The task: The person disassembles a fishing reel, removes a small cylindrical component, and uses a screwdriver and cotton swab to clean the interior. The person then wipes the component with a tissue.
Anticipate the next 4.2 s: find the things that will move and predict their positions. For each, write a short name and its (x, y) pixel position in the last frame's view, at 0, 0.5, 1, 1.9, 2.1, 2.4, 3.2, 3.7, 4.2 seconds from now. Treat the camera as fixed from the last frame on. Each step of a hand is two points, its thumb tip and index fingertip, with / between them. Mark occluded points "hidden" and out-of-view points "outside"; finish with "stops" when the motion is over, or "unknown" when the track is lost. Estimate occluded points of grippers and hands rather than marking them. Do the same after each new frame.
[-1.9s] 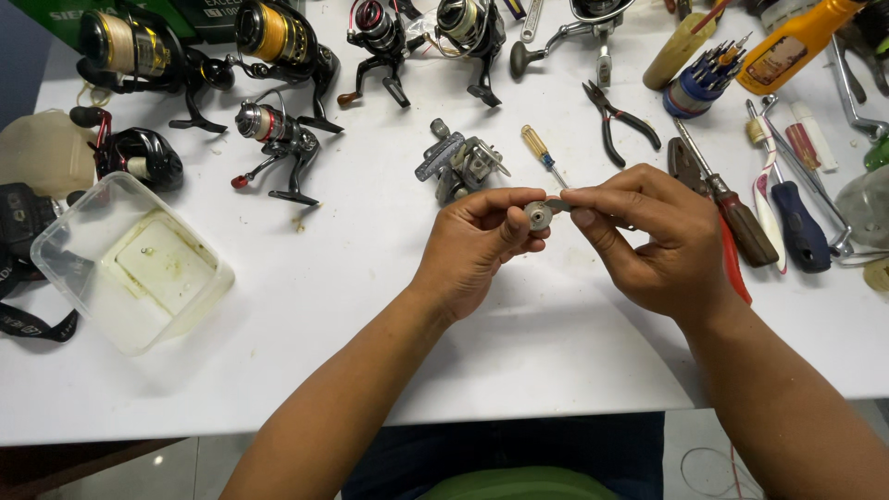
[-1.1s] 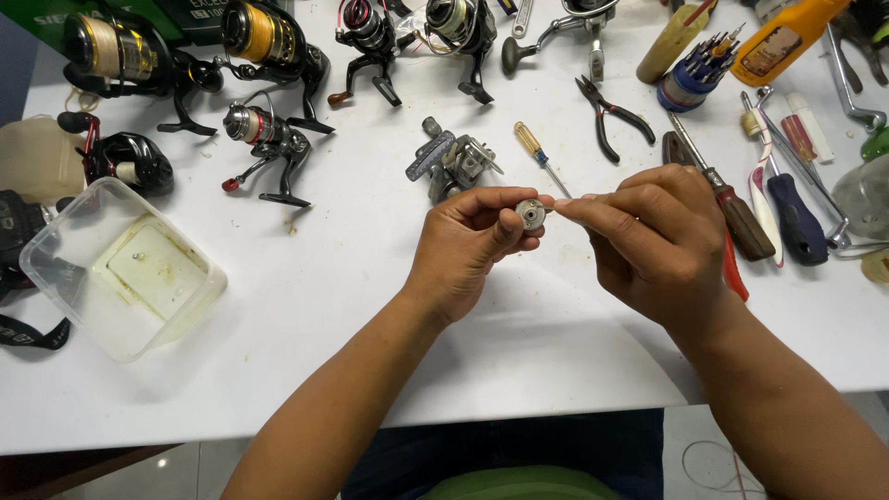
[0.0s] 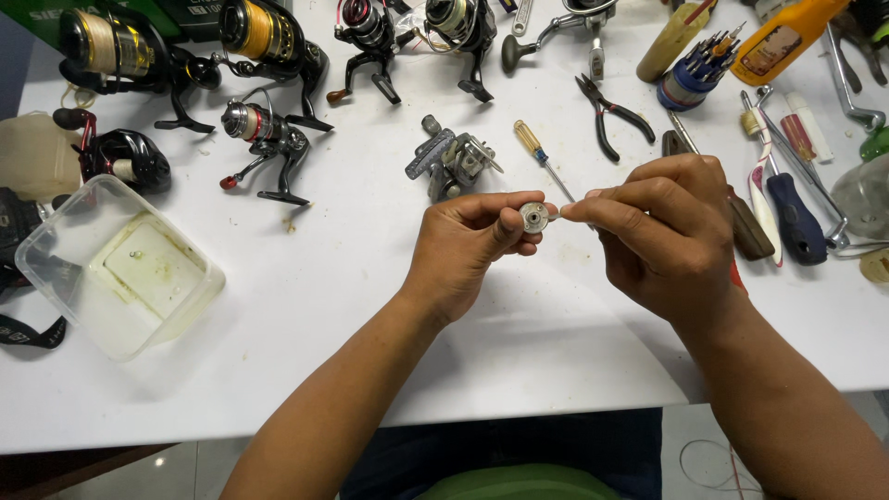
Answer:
left hand: (515, 215)/(536, 196) (518, 216)/(542, 198) (519, 217)/(538, 198) (519, 213)/(520, 189) (522, 214)/(520, 191) (528, 218)/(535, 195) (529, 218)/(539, 194) (515, 202)/(552, 195) (541, 229)/(545, 190)

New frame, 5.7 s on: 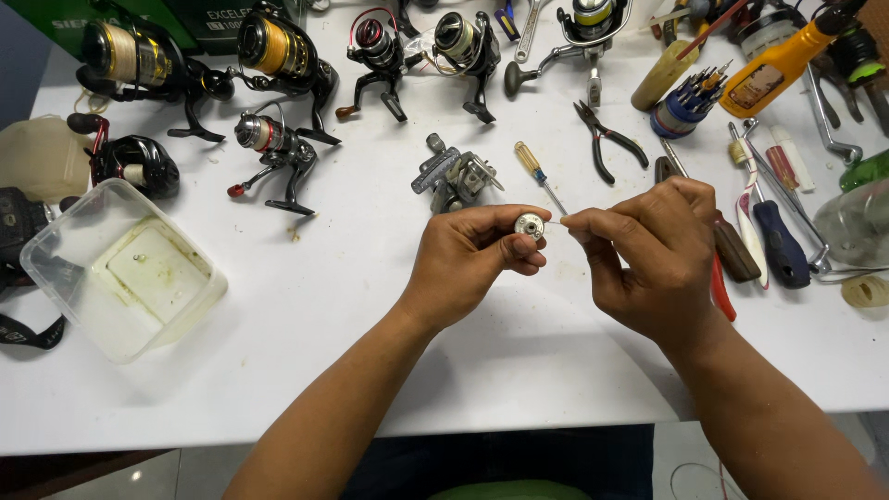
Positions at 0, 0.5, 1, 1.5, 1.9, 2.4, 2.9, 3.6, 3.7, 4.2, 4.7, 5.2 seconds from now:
left hand: (535, 234)/(546, 216) (533, 232)/(545, 213) (529, 230)/(545, 202) (529, 227)/(539, 215) (526, 224)/(542, 215) (526, 223)/(542, 216) (524, 222)/(535, 212) (525, 231)/(521, 213) (523, 231)/(519, 212) (521, 227)/(510, 226) (526, 240)/(500, 228) (535, 256)/(502, 236)
right hand: (587, 210)/(571, 223) (579, 219)/(563, 229) (581, 213)/(567, 224) (576, 219)/(566, 227) (582, 209)/(570, 221) (581, 220)/(562, 227) (575, 221)/(560, 227) (569, 226)/(558, 228) (566, 224)/(562, 228) (574, 220)/(568, 224) (567, 229)/(557, 229) (569, 231)/(562, 235)

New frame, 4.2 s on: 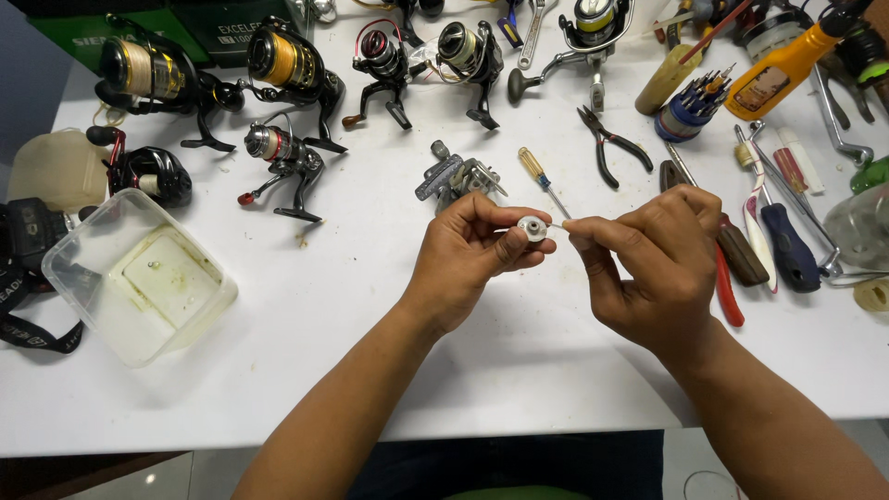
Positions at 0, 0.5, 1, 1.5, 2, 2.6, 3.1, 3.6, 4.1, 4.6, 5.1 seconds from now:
thin pointed metal blade: (560, 226) (549, 233) (552, 239) (554, 237) (551, 242) (553, 235) (553, 236) (561, 230) (552, 241) (552, 236) (550, 256)
left hand: (524, 231)/(513, 230) (529, 244)/(503, 231) (538, 259)/(505, 240) (536, 257)/(503, 241) (535, 255)/(506, 235) (534, 255)/(504, 238) (534, 251)/(503, 235) (531, 248)/(514, 233) (529, 246)/(524, 229) (528, 239)/(535, 227) (532, 233)/(538, 222)
right hand: (576, 223)/(570, 228) (569, 232)/(559, 233) (571, 235)/(564, 239) (575, 233)/(562, 242) (577, 234)/(567, 239) (579, 228)/(568, 232) (583, 227)/(567, 231) (577, 226)/(574, 231) (572, 244)/(563, 241) (580, 231)/(560, 232) (588, 239)/(559, 251)

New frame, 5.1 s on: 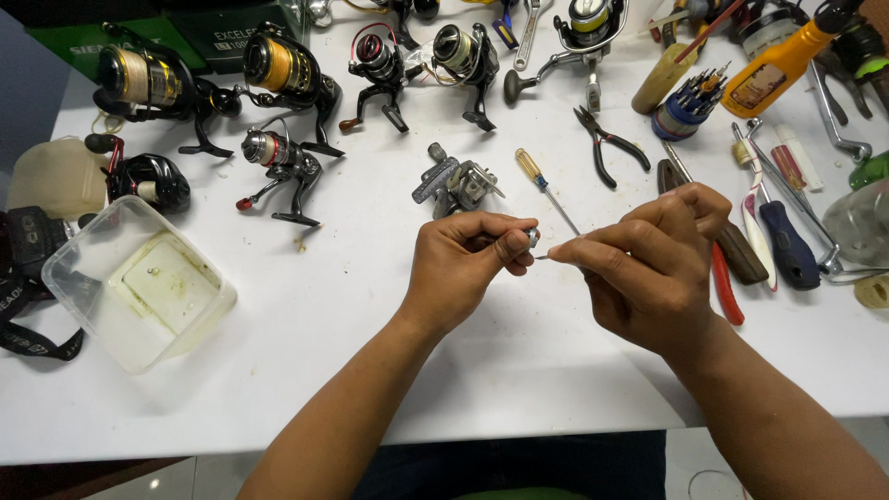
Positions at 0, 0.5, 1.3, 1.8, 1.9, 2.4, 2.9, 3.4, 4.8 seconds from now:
small round silver gear: (532, 237) (532, 245) (533, 247) (542, 246) (540, 247) (543, 252) (540, 248) (546, 250) (549, 232)
thin pointed metal blade: (546, 257) (553, 231) (552, 239) (556, 239) (555, 238) (559, 247) (560, 239) (562, 246) (567, 231)
left hand: (529, 234)/(535, 223) (529, 242)/(535, 232) (519, 232)/(522, 232) (533, 250)/(548, 221) (534, 248)/(546, 224) (536, 248)/(553, 232) (533, 245)/(552, 230) (540, 259)/(546, 231) (545, 253)/(551, 219)
right hand: (584, 239)/(555, 252) (570, 226)/(561, 231) (569, 229)/(556, 235) (577, 231)/(562, 239) (577, 230)/(563, 238) (571, 235)/(567, 250) (576, 228)/(569, 243) (581, 231)/(570, 243) (598, 223)/(575, 230)

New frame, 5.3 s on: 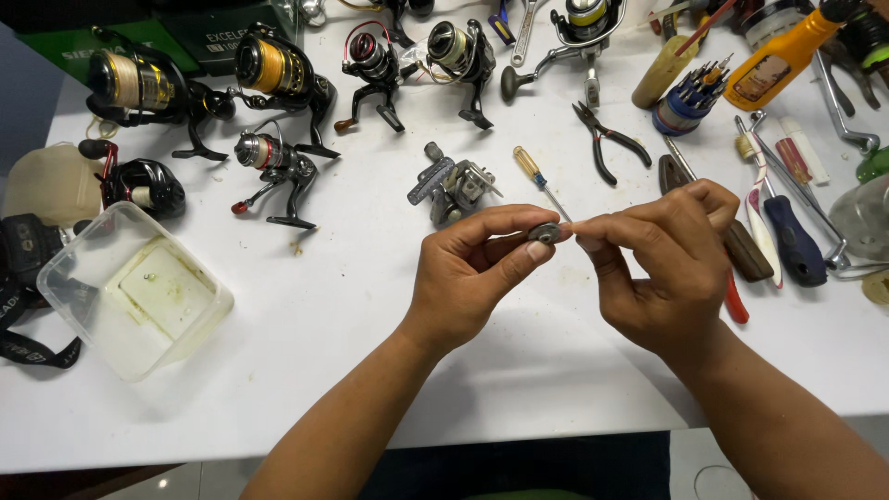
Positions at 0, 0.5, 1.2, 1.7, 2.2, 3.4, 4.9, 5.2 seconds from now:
small round silver gear: (546, 233) (526, 222) (542, 233) (539, 234) (540, 236) (521, 224) (658, 186) (661, 184)
thin pointed metal blade: (568, 228) (589, 211) (571, 223) (563, 231) (564, 234) (570, 208) hidden hidden
left hand: (542, 254)/(547, 222) (529, 240)/(529, 211) (539, 253)/(534, 213) (538, 255)/(531, 221) (538, 254)/(535, 222) (526, 240)/(521, 211) (665, 190)/(661, 175) (669, 187)/(665, 175)
right hand: (584, 219)/(575, 230) (593, 212)/(591, 223) (588, 220)/(588, 213) (579, 231)/(563, 226) (586, 230)/(567, 236) (584, 207)/(570, 199) outside outside

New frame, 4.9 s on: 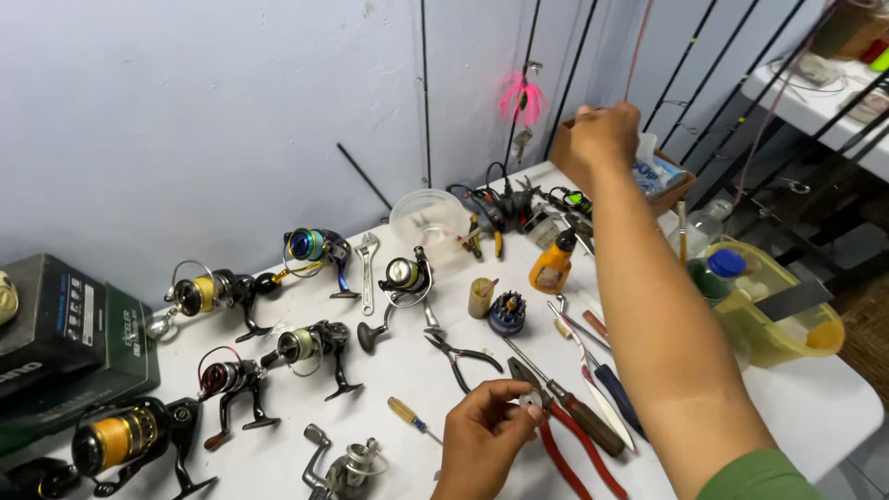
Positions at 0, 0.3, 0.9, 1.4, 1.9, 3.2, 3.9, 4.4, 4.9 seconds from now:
small round silver gear: (531, 403) (532, 399) (509, 415) (396, 454) (380, 452) (384, 486) (382, 471) (393, 481) outside
white tissue: (599, 111) (639, 115) (620, 108) outside (435, 490) outside (439, 488) outside outside
left hand: (537, 408)/(530, 389) (539, 403)/(533, 387) (516, 425)/(510, 399) (404, 469)/(385, 437) (378, 461)/(367, 427) (383, 482)/(379, 463) (374, 481)/(374, 447) (385, 491)/(380, 467) (390, 486)/(403, 480)
right hand: (584, 106)/(583, 120) (642, 116)/(651, 133) (612, 116)/(617, 105) (409, 474)/(404, 461) (401, 448)/(395, 414) (395, 489)/(394, 468) (434, 430)/(429, 404) (405, 475)/(406, 455) (400, 499)/outside

